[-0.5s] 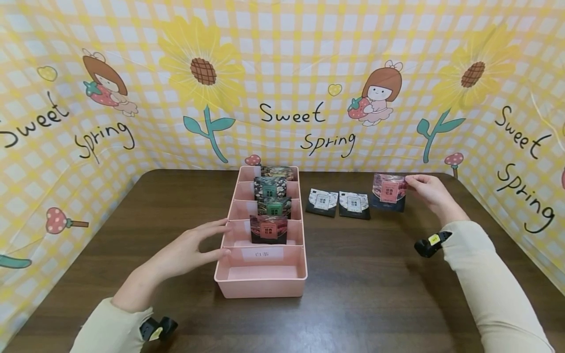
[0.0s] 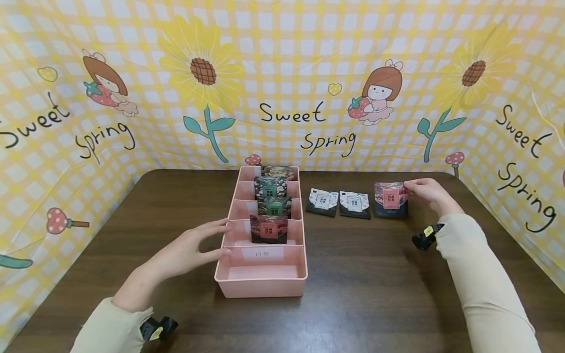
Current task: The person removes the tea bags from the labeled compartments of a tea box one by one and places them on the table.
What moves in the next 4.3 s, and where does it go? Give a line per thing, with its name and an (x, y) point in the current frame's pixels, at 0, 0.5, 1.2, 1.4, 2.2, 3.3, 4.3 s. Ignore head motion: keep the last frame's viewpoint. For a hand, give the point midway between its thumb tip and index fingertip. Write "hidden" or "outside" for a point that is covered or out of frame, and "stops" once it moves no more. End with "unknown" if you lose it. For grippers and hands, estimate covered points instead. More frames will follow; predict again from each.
right hand: (393, 184) (390, 187) (384, 185) (380, 182) (346, 170) (280, 212) (275, 214)

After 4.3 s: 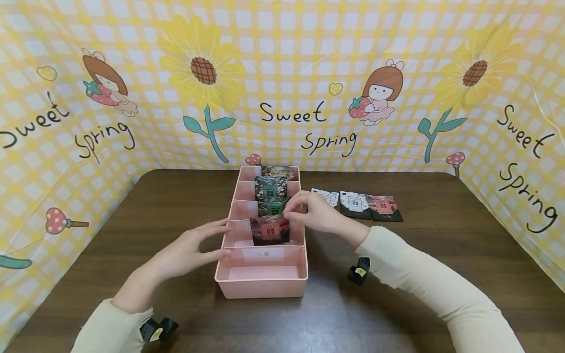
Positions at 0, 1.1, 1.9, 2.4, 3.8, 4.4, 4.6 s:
red tea bag: (271, 230) (283, 208) (306, 198) (325, 195) (328, 219) (325, 225) (324, 225)
right hand: (275, 214) (297, 193) (319, 186) (338, 184) (334, 205) (328, 210) (326, 210)

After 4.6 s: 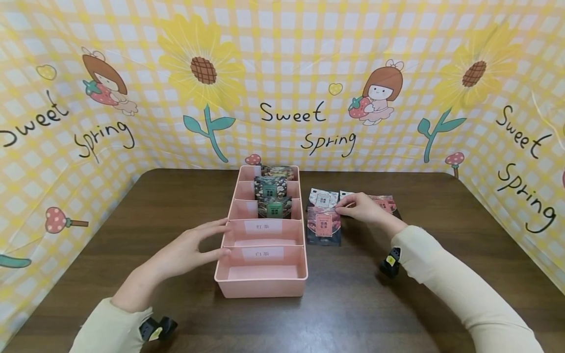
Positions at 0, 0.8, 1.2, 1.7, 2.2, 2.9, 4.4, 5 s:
right hand: (326, 210) (325, 210) (325, 210) (323, 205) (317, 196) (296, 186) (279, 196) (283, 186)

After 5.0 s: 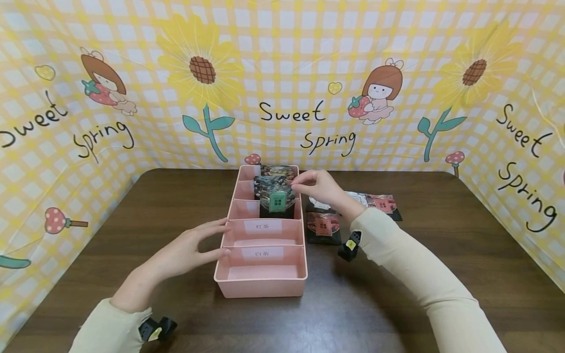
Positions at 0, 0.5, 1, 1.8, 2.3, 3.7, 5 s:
green tea bag: (277, 200) (280, 197) (288, 192) (301, 195) (312, 197) (350, 206) (362, 224)
right hand: (283, 186) (287, 182) (298, 180) (309, 179) (319, 180) (355, 192) (363, 208)

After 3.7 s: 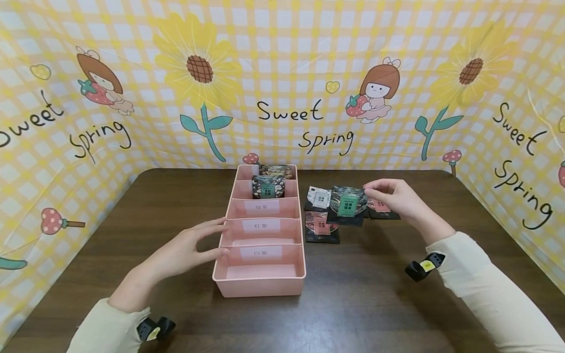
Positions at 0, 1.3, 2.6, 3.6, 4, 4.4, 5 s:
green tea bag: (348, 205) (359, 222) (356, 225) (351, 232) stops
right hand: (353, 191) (361, 207) (355, 210) (353, 197) (341, 186) (319, 178) (292, 165)

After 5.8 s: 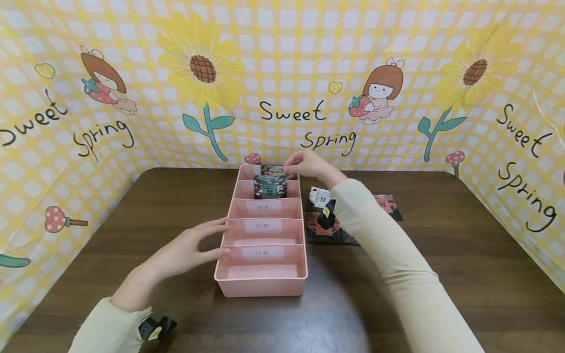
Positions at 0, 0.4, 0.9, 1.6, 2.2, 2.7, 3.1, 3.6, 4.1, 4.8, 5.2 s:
dark teal floral tea bag: (270, 187) (270, 187) (271, 187) (272, 188) (273, 188) (278, 181) (282, 172) (288, 171) (295, 174) (310, 181) (325, 186)
right hand: (275, 169) (272, 176) (273, 179) (274, 186) (274, 183) (279, 168) (285, 158) (291, 156) (298, 159) (315, 166) (330, 169)

